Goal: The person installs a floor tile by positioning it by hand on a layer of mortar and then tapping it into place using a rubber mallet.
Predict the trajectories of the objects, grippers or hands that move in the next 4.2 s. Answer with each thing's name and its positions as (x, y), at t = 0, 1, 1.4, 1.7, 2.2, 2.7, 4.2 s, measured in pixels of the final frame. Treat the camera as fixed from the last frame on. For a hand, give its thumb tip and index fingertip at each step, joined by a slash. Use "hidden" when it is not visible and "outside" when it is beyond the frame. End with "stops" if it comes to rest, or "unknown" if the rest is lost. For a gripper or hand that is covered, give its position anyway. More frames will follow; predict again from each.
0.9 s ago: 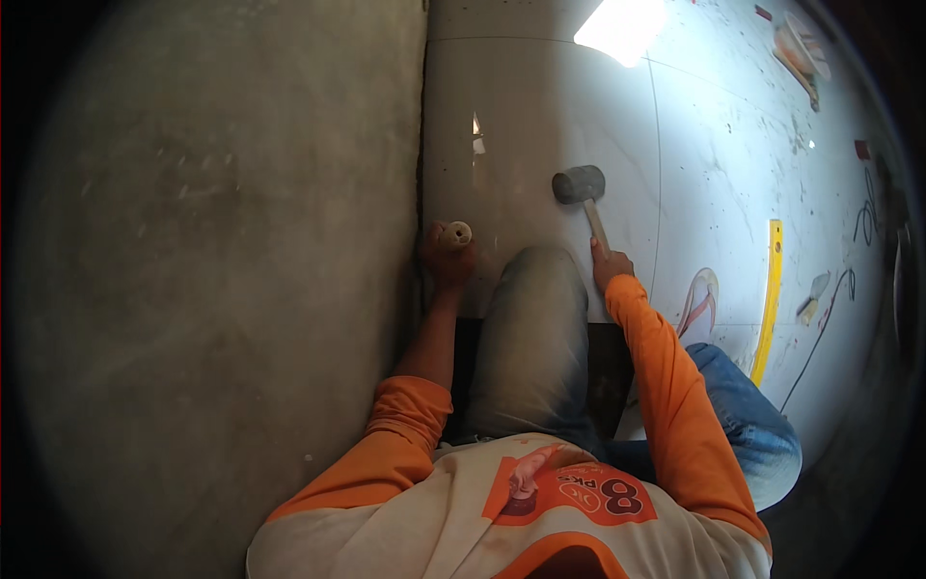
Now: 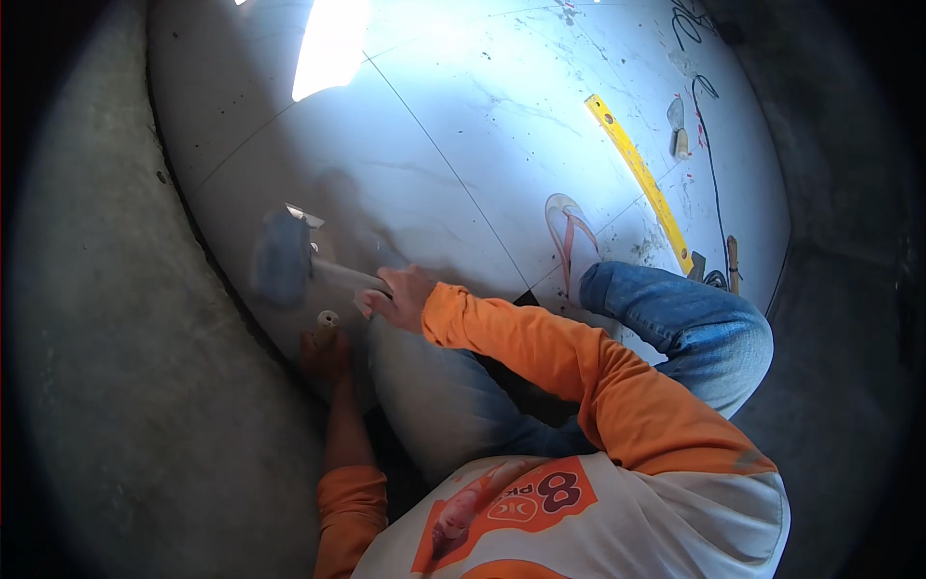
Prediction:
rubber mallet with wooden handle: (304, 266) (377, 193) (397, 232) (396, 233) (344, 218) (535, 108) (568, 128)
wooden-handled trowel: (327, 324) (338, 320) (338, 309) (343, 317) (339, 325) (297, 329) (311, 320)
left hand: (336, 325)/(318, 336) (345, 323)/(327, 332) (347, 318)/(328, 328) (353, 316)/(332, 327) (349, 320)/(327, 331) (314, 322)/(291, 324) (339, 124)/(309, 109)
right hand: (366, 284)/(398, 282) (396, 242)/(422, 273) (419, 268)/(448, 273) (429, 262)/(462, 272) (365, 241)/(402, 254) (538, 138)/(551, 164) (466, 201)/(460, 173)

